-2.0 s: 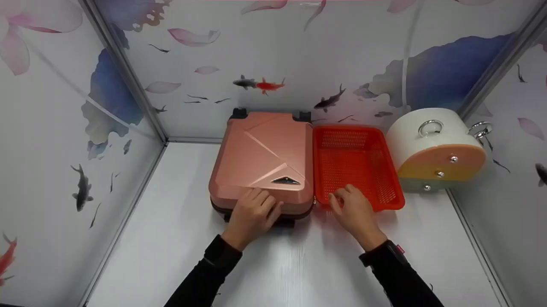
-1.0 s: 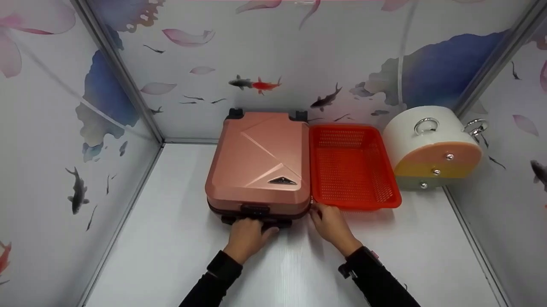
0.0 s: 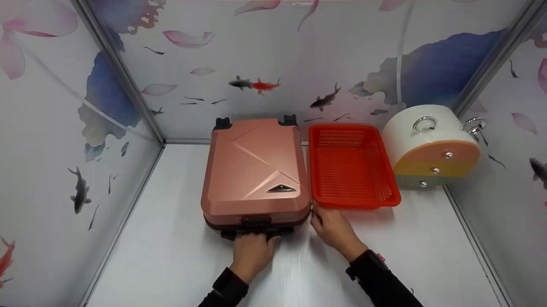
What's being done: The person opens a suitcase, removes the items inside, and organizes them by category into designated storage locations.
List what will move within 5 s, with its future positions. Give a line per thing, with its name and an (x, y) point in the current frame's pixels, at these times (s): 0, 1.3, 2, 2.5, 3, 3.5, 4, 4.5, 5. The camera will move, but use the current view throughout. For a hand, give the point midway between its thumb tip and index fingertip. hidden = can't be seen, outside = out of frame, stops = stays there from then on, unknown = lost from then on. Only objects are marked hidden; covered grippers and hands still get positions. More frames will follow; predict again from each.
left hand: (275, 245) (277, 244) (281, 235) (272, 236) (241, 238) (206, 227) (206, 218) (228, 198) (237, 211)
right hand: (315, 216) (288, 238) (279, 193) (279, 194) (279, 194) (279, 194) (280, 194) (285, 196) (289, 189)

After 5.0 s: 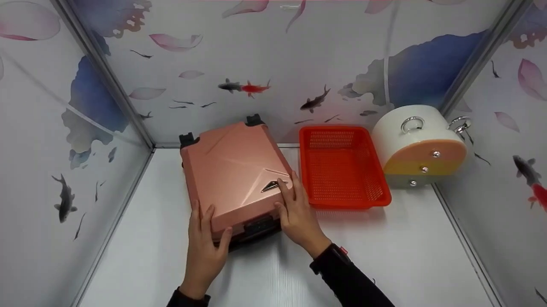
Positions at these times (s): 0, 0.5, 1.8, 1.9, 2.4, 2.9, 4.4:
pink hard-shell suitcase: (239, 179) (237, 181) (229, 178) (230, 178) (226, 175) stops
left hand: (228, 215) (216, 188) (203, 176) (206, 178) (214, 190) (214, 199) (203, 227)
right hand: (280, 191) (258, 208) (244, 209) (250, 206) (268, 188) (265, 192) (265, 191)

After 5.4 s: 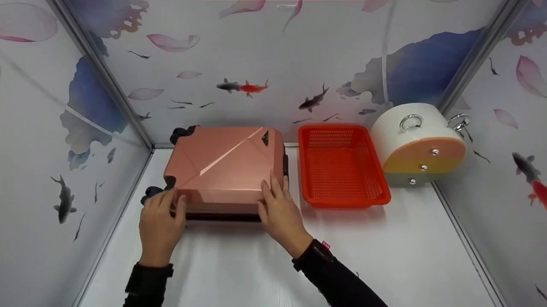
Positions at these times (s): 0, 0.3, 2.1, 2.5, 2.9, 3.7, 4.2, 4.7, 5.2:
left hand: (187, 196) (200, 190) (187, 176) (186, 179) (194, 188) (199, 193) stops
right hand: (263, 192) (265, 193) (241, 197) (239, 199) (255, 190) (282, 199) (282, 217) (280, 227) (264, 232)

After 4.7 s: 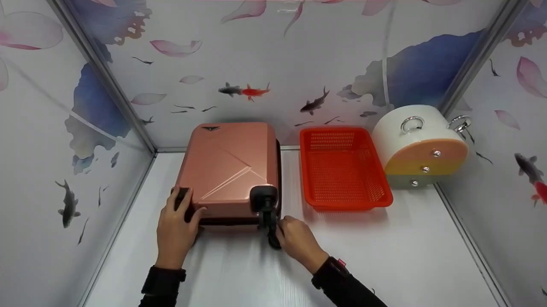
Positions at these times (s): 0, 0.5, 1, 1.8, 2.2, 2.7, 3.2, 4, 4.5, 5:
left hand: (204, 199) (205, 199) (204, 199) (205, 200) (205, 200) (223, 223) (235, 235) (205, 238) (195, 232) (188, 220)
right hand: (283, 230) (267, 235) (241, 238) (241, 205) (254, 192) stops

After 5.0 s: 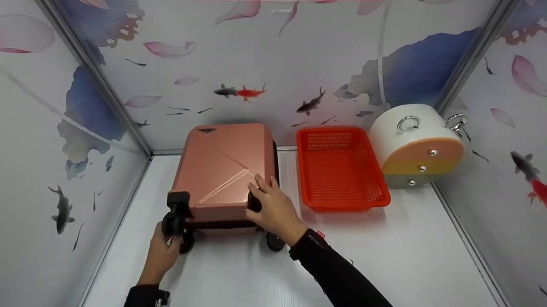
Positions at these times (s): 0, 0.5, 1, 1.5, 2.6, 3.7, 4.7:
pink hard-shell suitcase: (226, 177) (226, 177) (225, 176) (230, 176) (245, 167) (244, 166) (236, 160)
left hand: (185, 223) (181, 221) (169, 214) (194, 198) (214, 187) (234, 195) (225, 186)
right hand: (252, 197) (251, 197) (252, 196) (256, 194) (273, 182) (291, 175) (288, 199)

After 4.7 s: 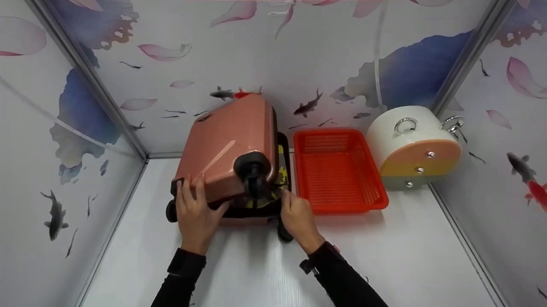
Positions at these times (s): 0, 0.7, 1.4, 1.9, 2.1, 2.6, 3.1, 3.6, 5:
pink hard-shell suitcase: (232, 164) (208, 167) (192, 173) (195, 179) (197, 180) (198, 180) (197, 182) (196, 182) (193, 197)
red plastic basket: (338, 171) (338, 171) (338, 171) (338, 171) (338, 171) (338, 171) (337, 170) (336, 173) (337, 193)
left hand: (222, 190) (166, 179) (140, 200) (145, 214) (149, 216) (153, 221) (246, 219) (252, 220) (247, 242)
right hand: (286, 202) (277, 216) (277, 216) (278, 216) (279, 216) (280, 215) (311, 207) (315, 214) (316, 240)

